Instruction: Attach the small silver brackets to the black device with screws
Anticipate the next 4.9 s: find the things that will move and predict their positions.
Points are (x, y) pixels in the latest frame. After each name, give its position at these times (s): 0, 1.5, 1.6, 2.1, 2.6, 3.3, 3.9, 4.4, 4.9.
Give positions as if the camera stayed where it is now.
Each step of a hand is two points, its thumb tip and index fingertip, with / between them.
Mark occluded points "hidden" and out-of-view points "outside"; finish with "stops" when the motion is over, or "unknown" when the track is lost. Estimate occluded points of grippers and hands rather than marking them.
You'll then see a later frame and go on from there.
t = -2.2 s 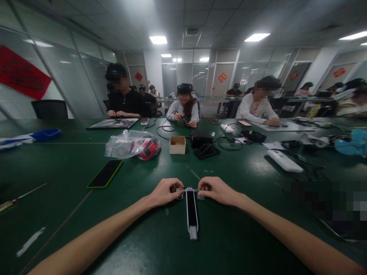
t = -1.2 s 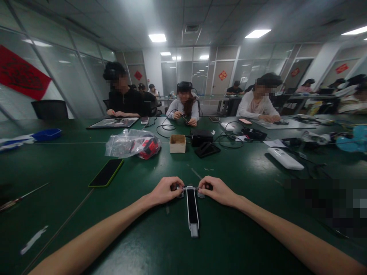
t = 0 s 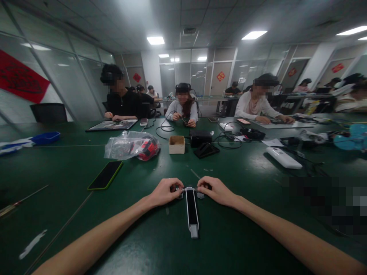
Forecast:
right hand: (199, 189)/(199, 189) (200, 187)/(200, 191) (200, 187)/(200, 191) (202, 186)/(200, 190) (204, 186)/(201, 190) (204, 187)/(200, 189) (209, 182)/(202, 182) (208, 186)/(201, 188) (210, 181)/(203, 182)

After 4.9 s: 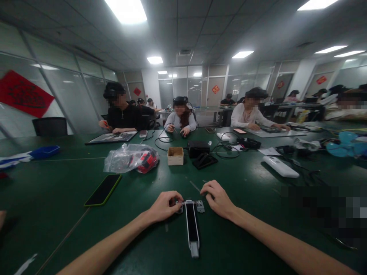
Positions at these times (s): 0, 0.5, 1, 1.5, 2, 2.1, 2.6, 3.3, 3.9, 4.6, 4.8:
left hand: (181, 205)/(183, 203) (178, 205)/(182, 202) (178, 203)/(182, 201) (185, 200)/(185, 199) (193, 210)/(191, 208) (193, 211)/(190, 209) (177, 196)/(179, 197) (177, 201)/(176, 202) (179, 204)/(178, 205) (178, 201)/(180, 200) (179, 201)/(180, 201)
right hand: (210, 193)/(202, 195) (212, 189)/(206, 182) (218, 191)/(216, 191) (195, 198)/(195, 200) (193, 206)/(188, 209) (193, 207)/(187, 207) (201, 196)/(197, 195) (201, 200)/(196, 200) stops

